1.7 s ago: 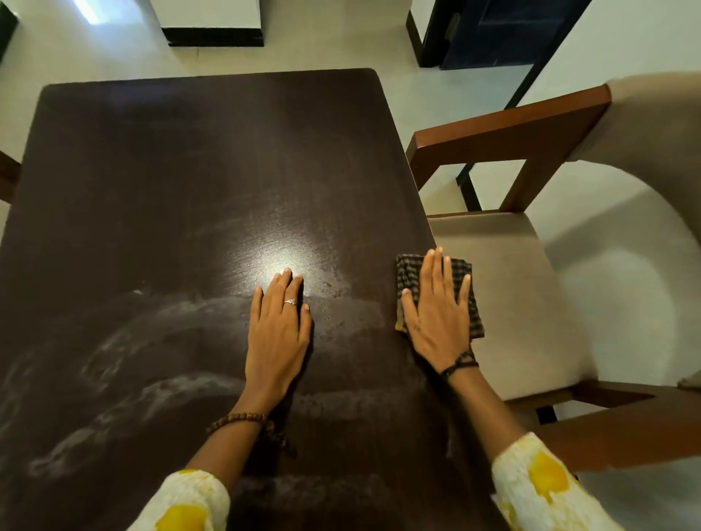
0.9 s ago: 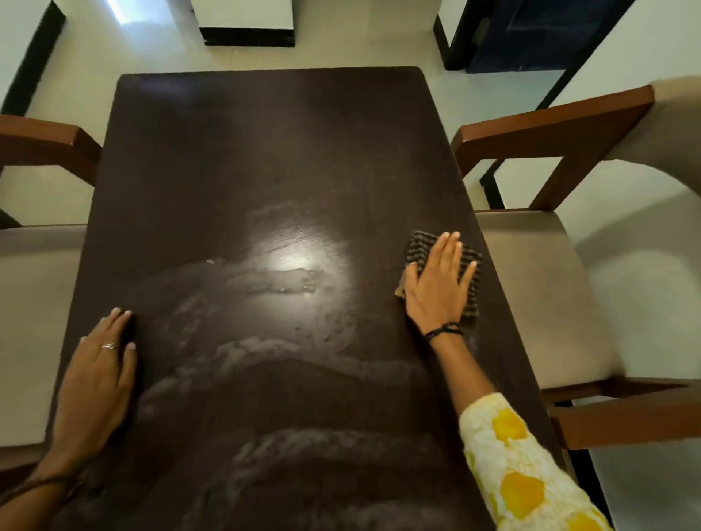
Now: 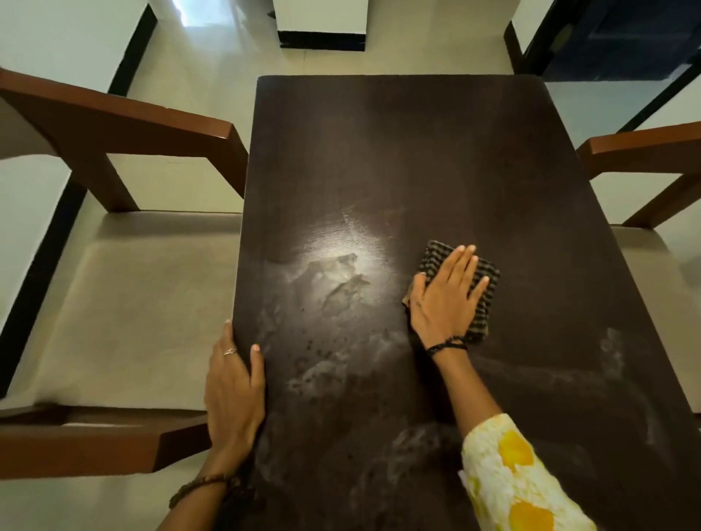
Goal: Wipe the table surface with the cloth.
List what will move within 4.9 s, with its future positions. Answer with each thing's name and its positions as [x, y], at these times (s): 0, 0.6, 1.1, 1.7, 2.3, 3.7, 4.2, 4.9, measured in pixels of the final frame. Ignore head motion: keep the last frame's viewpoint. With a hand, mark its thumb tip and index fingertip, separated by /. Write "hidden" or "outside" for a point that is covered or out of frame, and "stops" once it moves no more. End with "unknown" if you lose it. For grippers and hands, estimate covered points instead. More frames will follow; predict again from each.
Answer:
dark checkered cloth: [452, 289] [260, 272] [254, 252] [406, 279] [351, 303] [634, 349] [629, 330] [580, 359]
left hand: [255, 345]/[230, 320] [230, 341]/[228, 322] [226, 353]/[225, 328] [243, 349]/[230, 318] [276, 362]/[265, 322] [449, 376]/[439, 342] [450, 373]/[439, 339] [314, 402]/[300, 366]
right hand: [422, 274]/[460, 253] [220, 281]/[242, 233] [215, 257]/[234, 214] [377, 278]/[398, 240] [326, 319]/[338, 285] [609, 348]/[615, 314] [598, 325]/[614, 297] [549, 353]/[574, 321]

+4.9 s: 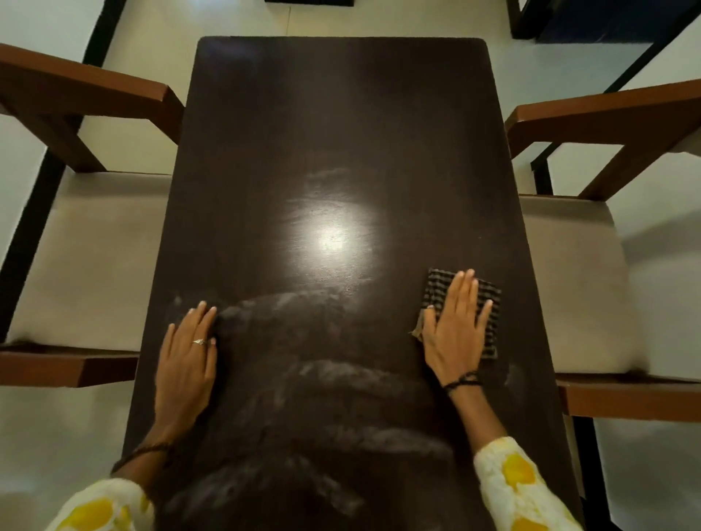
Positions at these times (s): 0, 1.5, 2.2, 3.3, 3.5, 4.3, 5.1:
dark checkered cloth: [459, 313] [173, 290] [313, 310] [401, 322] [389, 334] [522, 394] [427, 380]
left hand: [214, 338]/[210, 310] [128, 381]/[140, 361] [130, 384]/[138, 361] [334, 427]/[343, 388] [337, 429]/[341, 388] [414, 429]/[416, 392] [289, 453]/[284, 417]
right hand: [431, 307]/[463, 281] [132, 304]/[157, 261] [282, 314]/[310, 276] [369, 328]/[393, 293] [364, 352]/[377, 312] [493, 395]/[511, 356] [391, 379]/[428, 347]

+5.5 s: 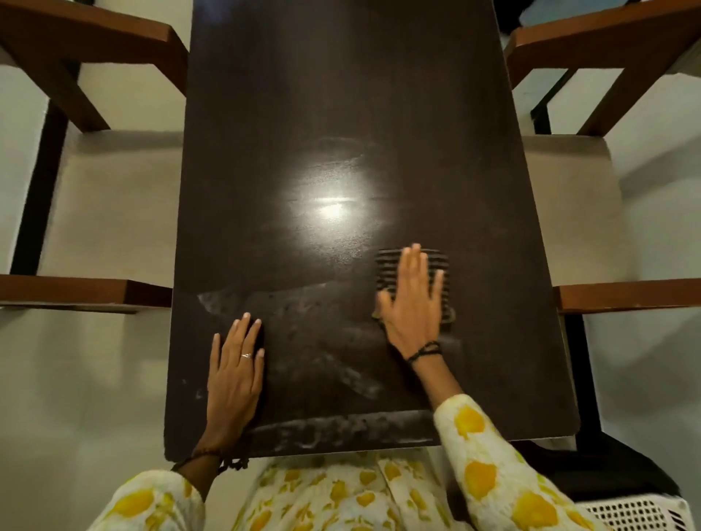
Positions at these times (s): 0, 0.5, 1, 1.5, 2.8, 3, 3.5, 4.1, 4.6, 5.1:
dark checkered cloth: [414, 286] [310, 291] [359, 288] [212, 277] [330, 289] [284, 294] [353, 281] [406, 320] [522, 308] [532, 322]
left hand: [262, 349]/[255, 320] [199, 361]/[191, 334] [190, 361]/[180, 335] [179, 358]/[157, 333] [168, 363]/[160, 335] [171, 361]/[160, 333] [269, 371]/[267, 338] [370, 396]/[368, 362] [446, 395]/[444, 361] [447, 391]/[444, 360]
right hand: [386, 293]/[409, 259] [274, 298]/[312, 265] [331, 288]/[364, 260] [176, 289]/[208, 249] [301, 297]/[328, 261] [249, 309]/[277, 269] [326, 295]/[343, 256] [381, 338]/[393, 300] [500, 312]/[510, 277] [508, 325]/[523, 294]

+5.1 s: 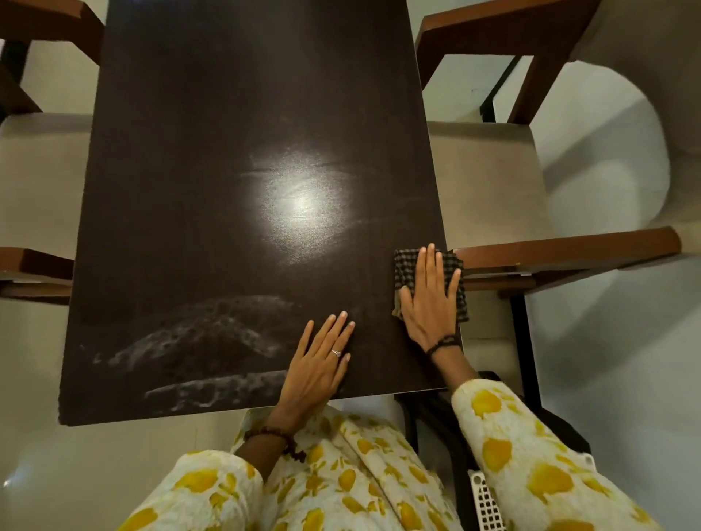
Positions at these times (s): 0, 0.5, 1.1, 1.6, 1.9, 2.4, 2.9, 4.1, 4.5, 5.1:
dark checkered cloth: [429, 285] [422, 316] [333, 307] [203, 325] [239, 317] [156, 306] [85, 342] [251, 332] [240, 336] [369, 308]
left hand: [346, 350]/[347, 322] [261, 359]/[263, 328] [147, 365]/[155, 334] [111, 368]/[122, 337] [87, 367]/[90, 337] [84, 363]/[69, 336] [87, 373]/[87, 362] [158, 378]/[161, 343] [170, 376]/[180, 344] [253, 347]/[265, 311]
right hand: [405, 287]/[424, 260] [391, 311]/[425, 291] [305, 314]/[334, 277] [161, 337]/[202, 297] [205, 328]/[239, 288] [111, 320]/[152, 278] [36, 365]/[66, 312] [219, 349]/[243, 299] [205, 358]/[234, 317] [339, 308]/[373, 278]

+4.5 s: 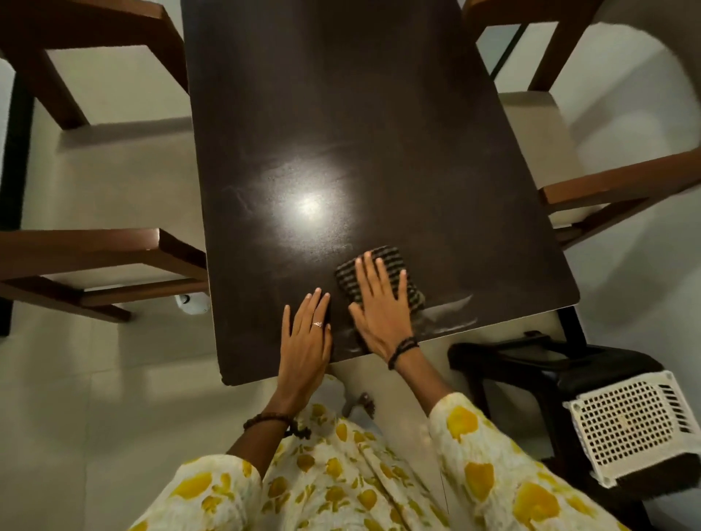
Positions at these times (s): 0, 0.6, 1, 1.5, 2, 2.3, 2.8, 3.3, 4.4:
dark checkered cloth: [378, 282] [490, 242] [490, 275] [548, 293] [559, 277] [501, 294] [443, 308] [364, 347] [370, 317]
left hand: [326, 324]/[324, 296] [394, 289]/[397, 257] [456, 330]/[444, 282] [445, 343]/[447, 292] [418, 337]/[406, 300] [369, 347]/[349, 309] [307, 365]/[287, 317] [297, 367]/[278, 320] [249, 376]/[216, 332]
right hand: [354, 303]/[363, 269] [465, 244]/[483, 218] [469, 295]/[474, 255] [526, 310]/[530, 277] [532, 281]/[542, 256] [463, 314]/[484, 273] [419, 318]/[429, 286] [338, 359]/[358, 324] [338, 322]/[370, 292]

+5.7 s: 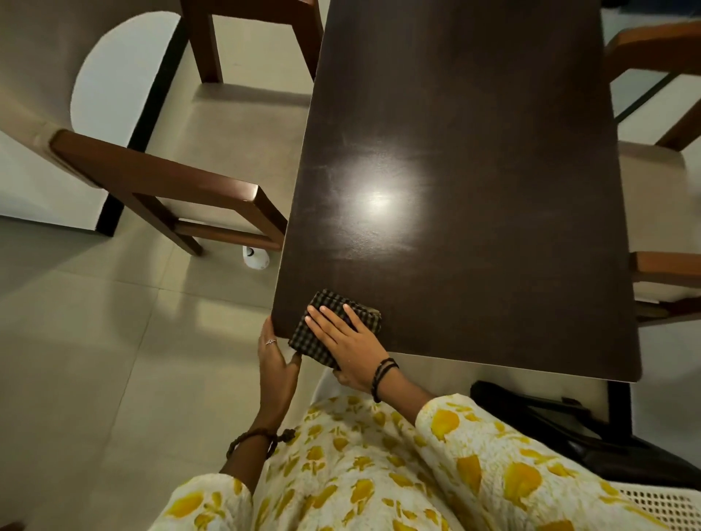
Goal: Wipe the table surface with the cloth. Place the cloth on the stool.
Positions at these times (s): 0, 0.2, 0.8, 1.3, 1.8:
dark checkered cloth: [334, 328] [372, 335] [556, 359] [638, 387] [691, 520]
left hand: [301, 347]/[273, 316] [329, 361]/[294, 325] [478, 403]/[497, 350] [508, 410]/[557, 367] [564, 407]/[640, 404]
right hand: [334, 365]/[311, 314] [372, 362]/[346, 319] [552, 401]/[536, 340] [630, 413]/[626, 361] outside/[680, 496]

